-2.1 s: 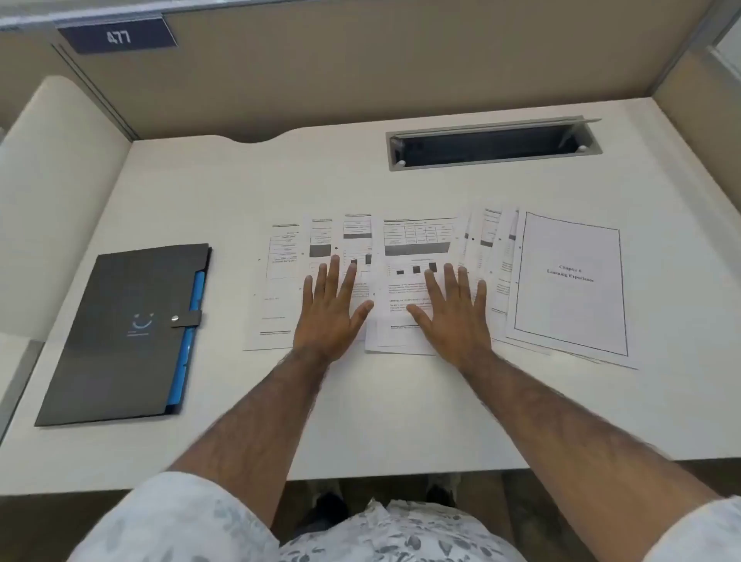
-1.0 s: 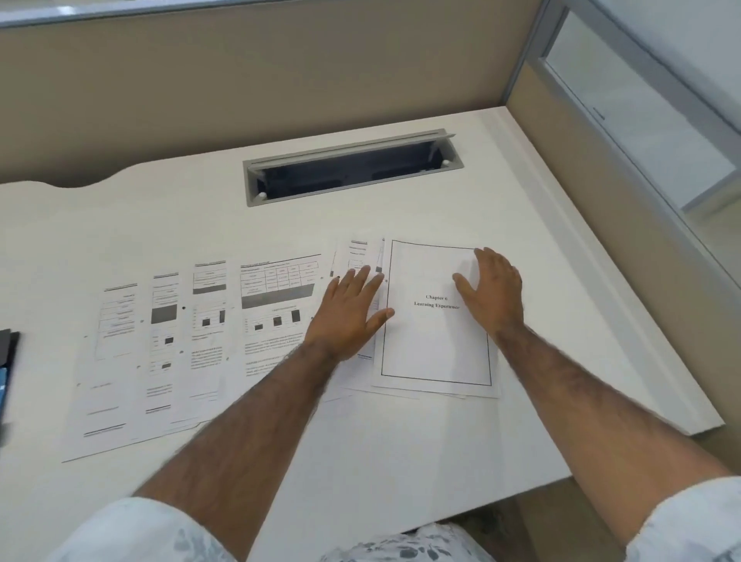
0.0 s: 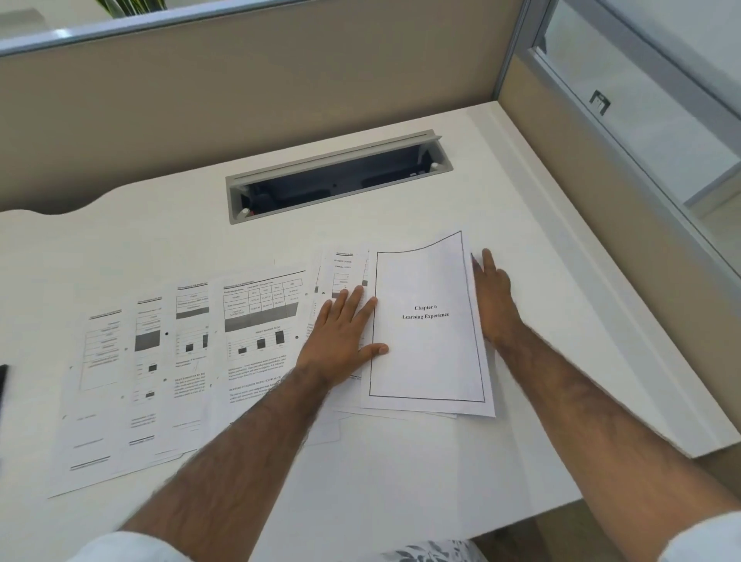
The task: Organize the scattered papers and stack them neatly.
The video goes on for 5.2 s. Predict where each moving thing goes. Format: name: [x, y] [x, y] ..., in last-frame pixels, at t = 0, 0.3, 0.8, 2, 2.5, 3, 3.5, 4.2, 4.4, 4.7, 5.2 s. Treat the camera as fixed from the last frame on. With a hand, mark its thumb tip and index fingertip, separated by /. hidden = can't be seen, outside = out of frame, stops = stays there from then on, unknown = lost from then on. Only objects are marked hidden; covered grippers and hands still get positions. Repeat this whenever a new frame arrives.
paper stack with chapter title page: [426, 324] [426, 321] [422, 326] [444, 238] [451, 281] [395, 328] [387, 329] [382, 329] [389, 329] [412, 294] [415, 299]
left hand: [385, 342]/[371, 295] [385, 342]/[371, 295] [386, 340]/[372, 293] [393, 272]/[388, 258] [400, 281]/[397, 274] [350, 317]/[338, 311] [338, 307]/[313, 291] [338, 304]/[315, 286] [342, 304]/[345, 296] [348, 282]/[357, 275] [371, 273]/[370, 256]
right hand: [457, 291]/[455, 270] [461, 276]/[446, 270] [447, 309]/[444, 304] [476, 265]/[482, 250] [472, 277]/[479, 272] [429, 303]/[427, 308] [422, 308]/[423, 318] [419, 309]/[423, 321] [426, 303]/[438, 323] [456, 296]/[451, 280] [454, 278]/[464, 256]

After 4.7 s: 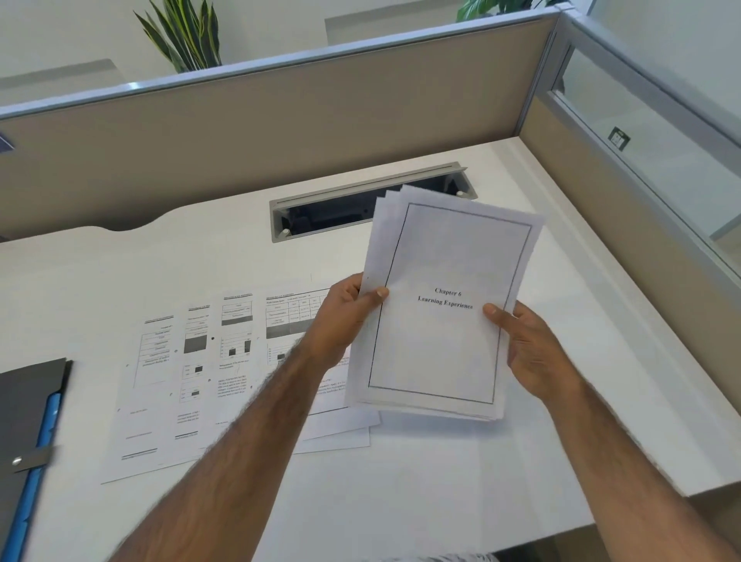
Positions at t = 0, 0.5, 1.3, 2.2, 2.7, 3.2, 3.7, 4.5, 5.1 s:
paper stack with chapter title page: [443, 305] [451, 302] [346, 325] [319, 360] [319, 303] [307, 308] [305, 342] [279, 363] [259, 369]
printed sheet with table and bar chart: [301, 348] [301, 348] [301, 348] [305, 451] hidden hidden hidden hidden hidden
bunch of printed report sheets: [185, 380] [185, 380] [185, 380] [185, 380] [185, 380] [185, 380] [185, 380] [188, 383] [193, 340]
left hand: [385, 293]/[393, 287] [410, 282]/[410, 267] [308, 321]/[303, 319] [271, 339]/[259, 329] [253, 295]/[264, 286] [275, 321]/[269, 313] [176, 372]/[152, 371] [162, 365]/[134, 357] [206, 361]/[188, 366]
right hand: [483, 309]/[479, 295] [485, 289]/[493, 269] [390, 305]/[404, 316] [361, 337]/[374, 336] [360, 303]/[356, 288] [339, 325]/[341, 307] [331, 331]/[329, 324] [304, 347]/[305, 341] [286, 353]/[290, 349]

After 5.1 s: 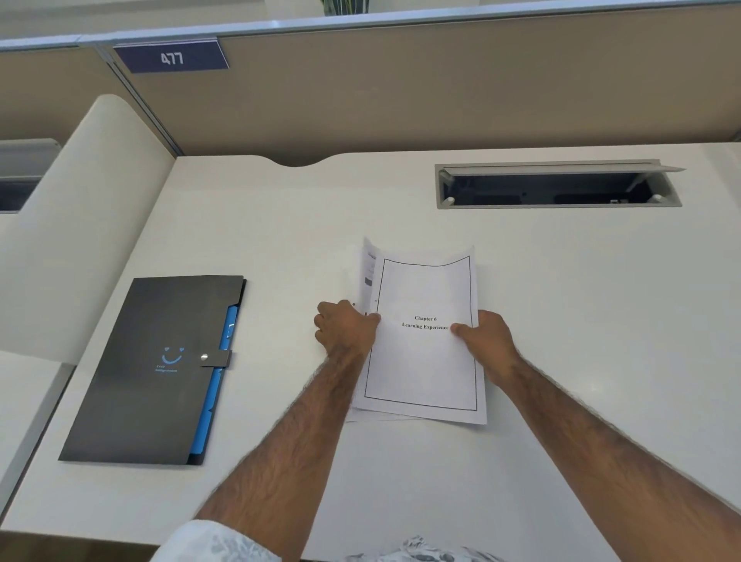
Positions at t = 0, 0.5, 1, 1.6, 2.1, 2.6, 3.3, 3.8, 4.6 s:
paper stack with chapter title page: [424, 334] [422, 334] [446, 271] [446, 290] [424, 256] [430, 241] [418, 310] [456, 308] [449, 299]
left hand: [376, 313]/[353, 313] [379, 312]/[378, 312] [399, 272]/[401, 263] [402, 255]/[406, 249] [370, 247]/[370, 238] [321, 236]/[322, 225] [361, 311]/[360, 302] [408, 253]/[377, 204] [414, 303]/[414, 293]
right hand: [454, 326]/[454, 323] [456, 324]/[453, 318] [480, 287]/[478, 270] [489, 267]/[493, 258] [484, 309]/[485, 300] [502, 281]/[507, 261] [487, 318]/[489, 299] [486, 290]/[481, 301] [504, 319]/[495, 307]

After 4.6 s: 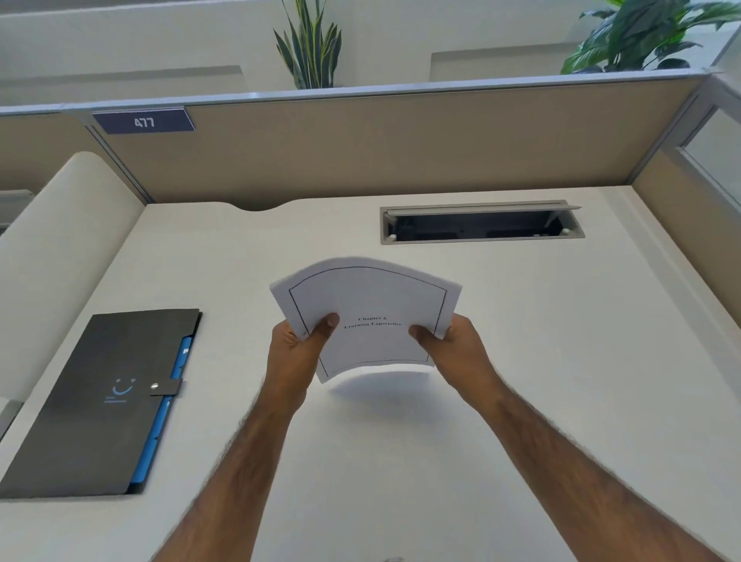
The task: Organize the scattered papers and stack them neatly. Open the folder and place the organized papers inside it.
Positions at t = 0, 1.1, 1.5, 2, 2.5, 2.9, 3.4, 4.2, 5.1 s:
paper stack with chapter title page: [370, 316] [321, 358] [321, 363] stops
dark gray expanding folder with blue dividers: [110, 396] [110, 396] [110, 396] [110, 396] [118, 397] [143, 375] [145, 375] [119, 364] [111, 356]
left hand: [335, 319]/[335, 310] [282, 351]/[285, 348] [267, 357]/[266, 338] [173, 366]/[197, 349] [94, 393]/[76, 375] [137, 374]/[115, 361] [133, 374]/[113, 360] [115, 344]/[125, 346] [41, 334]/[70, 295]
right hand: [415, 331]/[408, 321] [367, 356]/[357, 351] [372, 355]/[373, 350] [372, 345]/[366, 352] [165, 400]/[187, 391] [168, 377]/[204, 356] [201, 385]/[191, 379] [174, 319]/[172, 322] [202, 301]/[197, 306]

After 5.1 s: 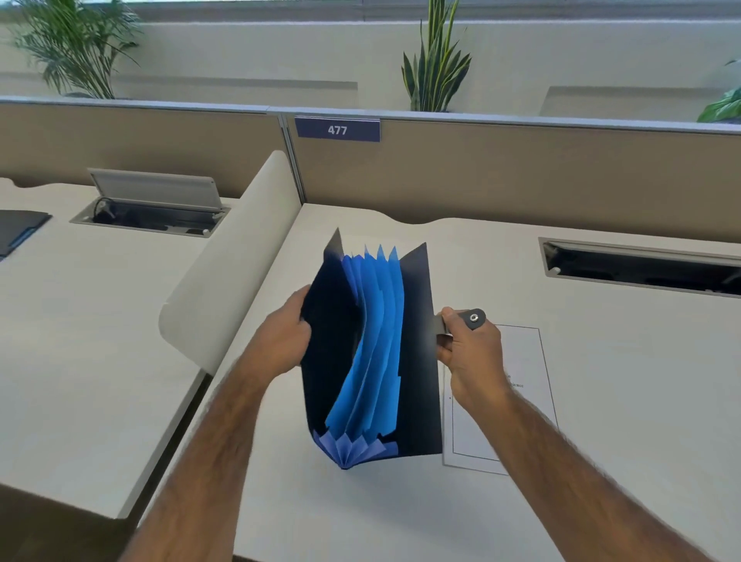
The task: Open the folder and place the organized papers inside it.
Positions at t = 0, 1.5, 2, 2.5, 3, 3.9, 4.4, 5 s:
paper stack with chapter title page: [509, 394] [509, 394] [509, 394] [509, 394] [509, 394] [511, 395] [607, 194] [442, 260]
dark gray expanding folder with blue dividers: [368, 353] [377, 343] [397, 346] [410, 348] [411, 348] [403, 345] [408, 345] [393, 346]
left hand: [303, 320]/[322, 287] [375, 313]/[357, 306] [340, 329]/[342, 266] [370, 325]/[380, 269] [372, 327]/[381, 271] [367, 321]/[359, 273] [369, 325]/[367, 286] [369, 325]/[357, 282]
right hand: [446, 313]/[443, 317] [450, 293]/[448, 302] [484, 305]/[482, 314] [518, 307]/[494, 327] [514, 368]/[531, 321] [558, 360]/[560, 365] [720, 123]/[701, 139] [479, 174]/[477, 186]

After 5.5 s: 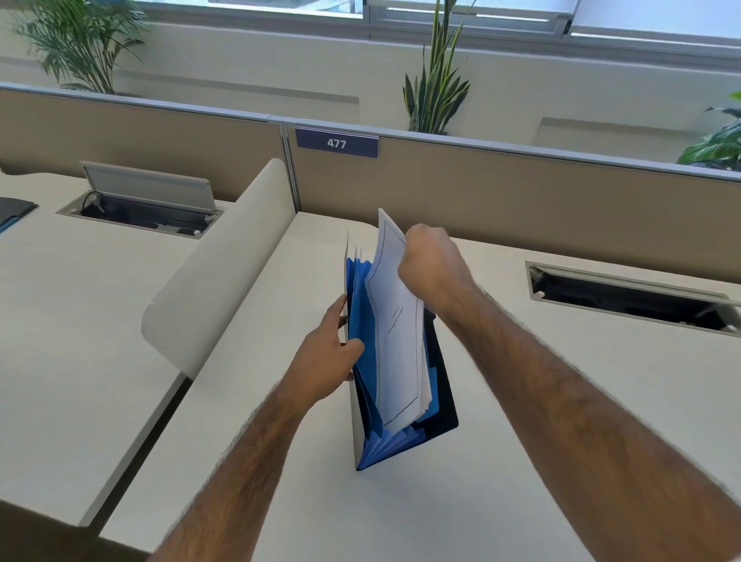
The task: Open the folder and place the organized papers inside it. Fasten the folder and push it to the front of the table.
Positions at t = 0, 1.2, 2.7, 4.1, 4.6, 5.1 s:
paper stack with chapter title page: [397, 324] [387, 351] hidden hidden hidden hidden
dark gray expanding folder with blue dividers: [391, 362] [399, 365] [416, 391] [414, 392] [419, 394] [461, 312]
left hand: [358, 340]/[347, 293] [358, 337]/[347, 294] [397, 412]/[383, 380] [385, 404]/[365, 373] [373, 395]/[354, 370] [405, 307]/[412, 299]
right hand: [419, 259]/[412, 264] [397, 275]/[410, 291] [451, 408]/[458, 379] [439, 416]/[482, 386] [449, 419]/[474, 403] [492, 340]/[511, 326]

